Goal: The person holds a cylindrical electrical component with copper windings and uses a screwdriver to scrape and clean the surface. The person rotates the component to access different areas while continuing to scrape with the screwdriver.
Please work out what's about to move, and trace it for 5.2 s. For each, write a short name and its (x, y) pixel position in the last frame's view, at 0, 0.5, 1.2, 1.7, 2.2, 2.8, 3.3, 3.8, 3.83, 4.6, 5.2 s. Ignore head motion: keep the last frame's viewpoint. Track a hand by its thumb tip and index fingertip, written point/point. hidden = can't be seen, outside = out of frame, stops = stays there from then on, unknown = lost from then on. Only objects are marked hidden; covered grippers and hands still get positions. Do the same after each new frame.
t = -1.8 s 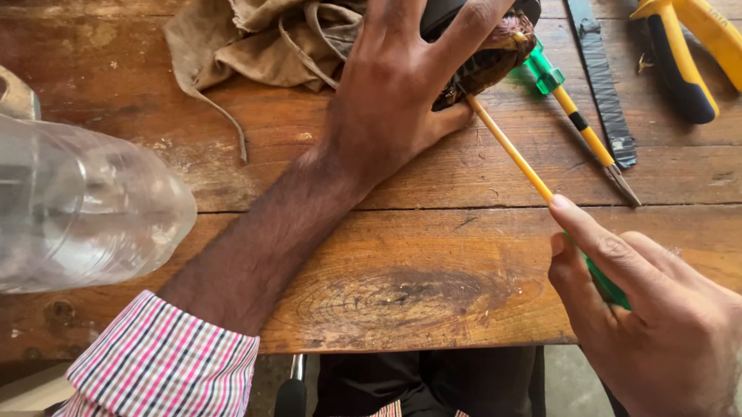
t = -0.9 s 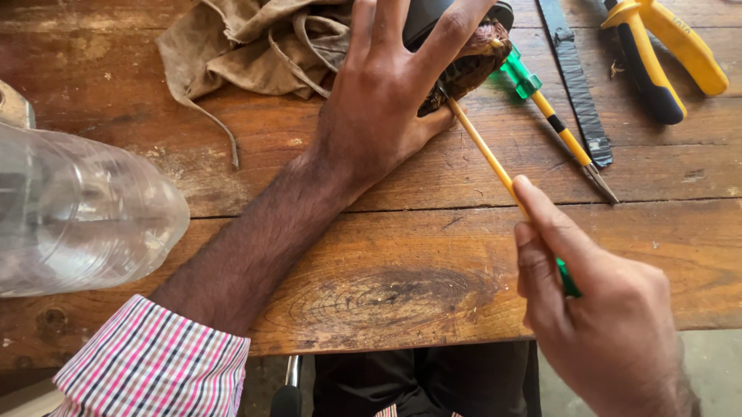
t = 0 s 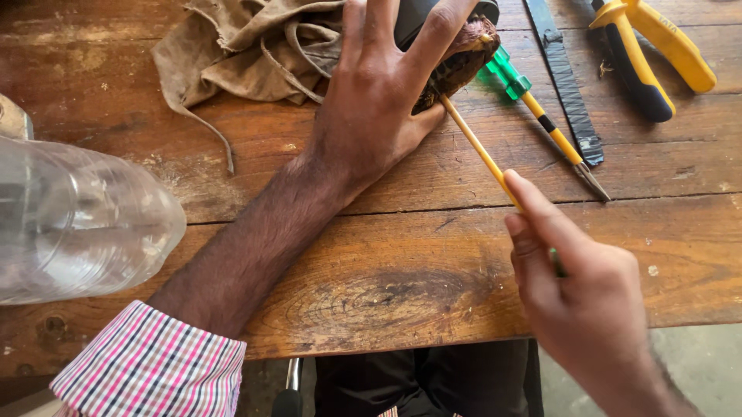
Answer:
green-handled screwdriver with plain yellow shaft: (503, 181) (498, 177) (499, 181) (506, 183) (512, 176) (487, 173) stops
right hand: (509, 232)/(517, 178) (508, 234)/(508, 178) (499, 235)/(501, 178) (519, 237)/(512, 171) (520, 220)/(514, 172) (498, 231)/(501, 152) (493, 226)/(495, 163) (502, 221)/(510, 170) (502, 219)/(506, 169) (496, 234)/(498, 154) (493, 218)/(488, 168)

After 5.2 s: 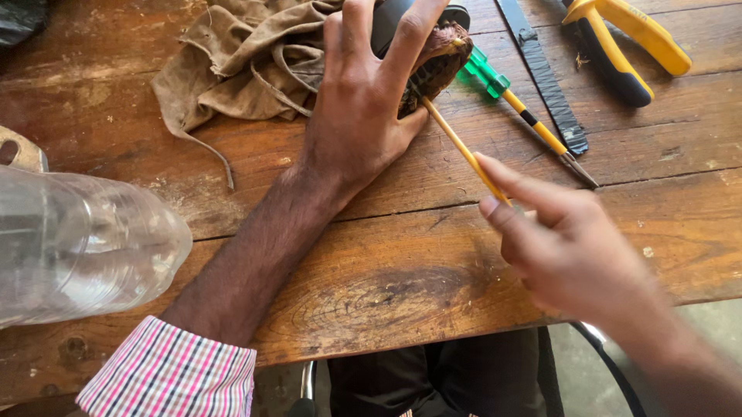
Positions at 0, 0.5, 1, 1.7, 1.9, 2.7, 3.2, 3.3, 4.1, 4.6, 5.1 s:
motor stator with copper windings: (421, 47) (418, 46) (420, 46) (420, 46) (418, 45) (411, 44) (406, 44) (410, 44) (400, 40) stops
green-handled screwdriver with plain yellow shaft: (481, 173) (479, 171) (487, 165) (477, 162) (479, 166) (470, 176) (463, 175) (463, 169) (456, 168) (453, 168) (448, 165)
left hand: (430, 102)/(434, 4) (423, 102)/(427, 7) (426, 98)/(430, 5) (427, 100)/(431, 4) (427, 96)/(426, 3) (425, 100)/(423, 4) (431, 95)/outside (422, 99)/(422, 0) (417, 100)/outside (412, 103)/outside (422, 99)/outside
right hand: (490, 214)/(481, 166) (499, 202)/(499, 138) (509, 172)/(465, 146) (486, 204)/(470, 145) (492, 203)/(479, 162) (504, 199)/(455, 166) (474, 211)/(467, 141) (474, 216)/(457, 155) (491, 201)/(445, 163) (485, 197)/(443, 160) (459, 209)/(448, 158)

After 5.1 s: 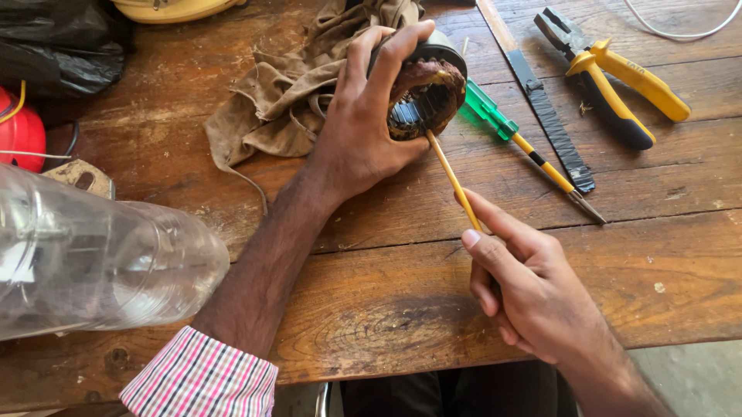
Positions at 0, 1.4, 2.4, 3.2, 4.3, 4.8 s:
motor stator with copper windings: (419, 85) (421, 84) (418, 85) (417, 82) (422, 98) (437, 96)
green-handled screwdriver with plain yellow shaft: (463, 198) (464, 203) (472, 196) (463, 200) (549, 197) (549, 197)
yellow and black pliers: (606, 75) (606, 75) (606, 75) (606, 75) (600, 74) (659, 110)
left hand: (438, 137)/(424, 25) (431, 141)/(425, 26) (432, 143)/(419, 26) (429, 141)/(417, 23) (441, 157)/(438, 56) (450, 146)/(453, 50)
right hand: (474, 240)/(463, 192) (462, 232)/(463, 192) (500, 217)/(461, 189) (467, 224)/(453, 184) (582, 102)/(621, 98) (633, 155)/(626, 159)

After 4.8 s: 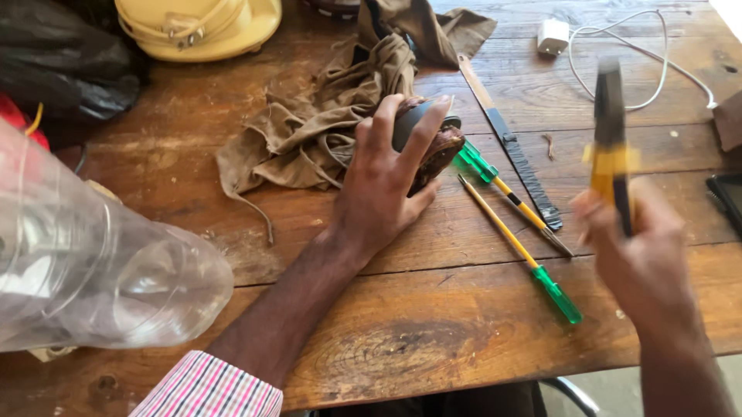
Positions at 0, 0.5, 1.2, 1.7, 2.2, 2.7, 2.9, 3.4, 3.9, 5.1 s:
yellow and black pliers: (611, 162) (498, 202) (490, 200) (490, 218) (507, 253) (559, 201) (541, 167) (529, 146) (525, 148) (613, 116)
small pale insulation strip: hidden hidden hidden hidden (478, 144) (490, 138) (477, 121) (464, 95) (472, 84) hidden
left hand: (435, 184)/(444, 103) (437, 190)/(430, 96) (435, 180)/(426, 96) (425, 183)/(416, 88) (432, 176)/(412, 82) (419, 184)/(424, 90) (417, 188)/(424, 94) (420, 189)/(423, 103) (412, 164)/(414, 105) (428, 191)/(422, 98)
right hand: (592, 199)/(585, 202) (495, 231)/(508, 207) (478, 226)/(502, 233) (491, 208)/(506, 242) (534, 258)/(535, 296) (547, 240)/(575, 240) (520, 192)/(550, 184) (523, 167)/(545, 152) (549, 137)/(560, 125) (602, 127)/(582, 140)

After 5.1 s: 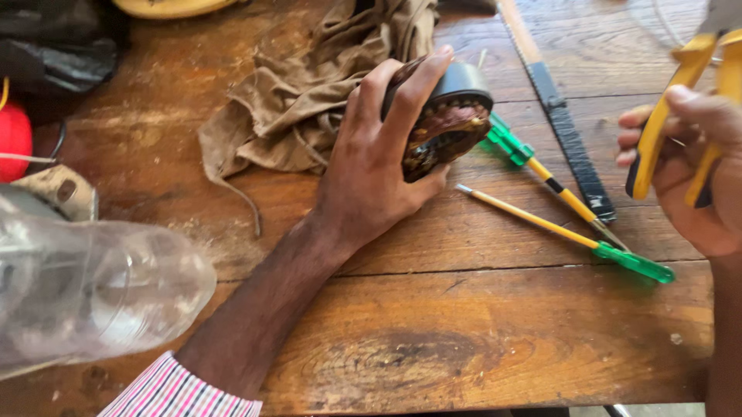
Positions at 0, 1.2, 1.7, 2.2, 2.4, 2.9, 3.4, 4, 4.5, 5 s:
motor stator with copper windings: (442, 116) (444, 120) (455, 133) (475, 134) (439, 120) (442, 125) (429, 122) (443, 129) (445, 126) (449, 124)
green-handled screwdriver with plain yellow shaft: (563, 232) (563, 232) (563, 232) (563, 232) (563, 232) (563, 232) (563, 232) (548, 225) (585, 249) (709, 149)
yellow and black pliers: (704, 75) (631, 88) (626, 85) (630, 83) (640, 83) (644, 83) (609, 108) (614, 124) stops
left hand: (447, 170)/(438, 59) (456, 165)/(430, 83) (475, 194)/(465, 106) (476, 198)/(503, 118) (450, 192)/(448, 80) (454, 191)/(448, 82) (398, 174)/(432, 84) (453, 186)/(447, 78) (457, 183)/(445, 81) (458, 185)/(455, 79)
right hand: (685, 91)/(652, 107) (604, 130)/(622, 114) (602, 124)/(616, 105) (603, 124)/(620, 103) (608, 123)/(623, 105) (622, 140)/(631, 103) (569, 145)/(615, 110) (502, 235)/(517, 209) (550, 226)/(529, 209) (679, 143)/(667, 113)

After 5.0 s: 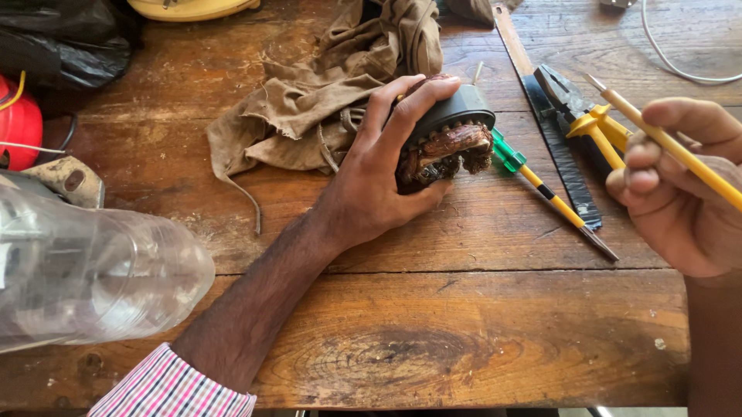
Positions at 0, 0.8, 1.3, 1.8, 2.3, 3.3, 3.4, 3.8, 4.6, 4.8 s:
motor stator with copper windings: (446, 131) (449, 128) (451, 128) (451, 127) (455, 133) (458, 143) (456, 140) (453, 136) (447, 127) (446, 127)
green-handled screwdriver with plain yellow shaft: (690, 160) (566, 237) (575, 215) (589, 193) (585, 214) (587, 233) (585, 236) (582, 239) (535, 236) (547, 238)
left hand: (454, 191)/(453, 87) (456, 186)/(448, 91) (455, 185)/(451, 92) (456, 188)/(455, 90) (459, 193)/(468, 106) (446, 203)/(472, 122) (445, 201)/(471, 118) (450, 205)/(461, 102) (454, 186)/(447, 86) (450, 189)/(442, 91)
right hand: (666, 155)/(654, 127) (487, 194)/(504, 181) (506, 175)/(497, 167) (521, 175)/(505, 174) (526, 185)/(526, 164) (517, 186)/(519, 174) (513, 189)/(508, 179) (507, 200)/(516, 183) (475, 185)/(483, 173) (492, 195)/(501, 178)

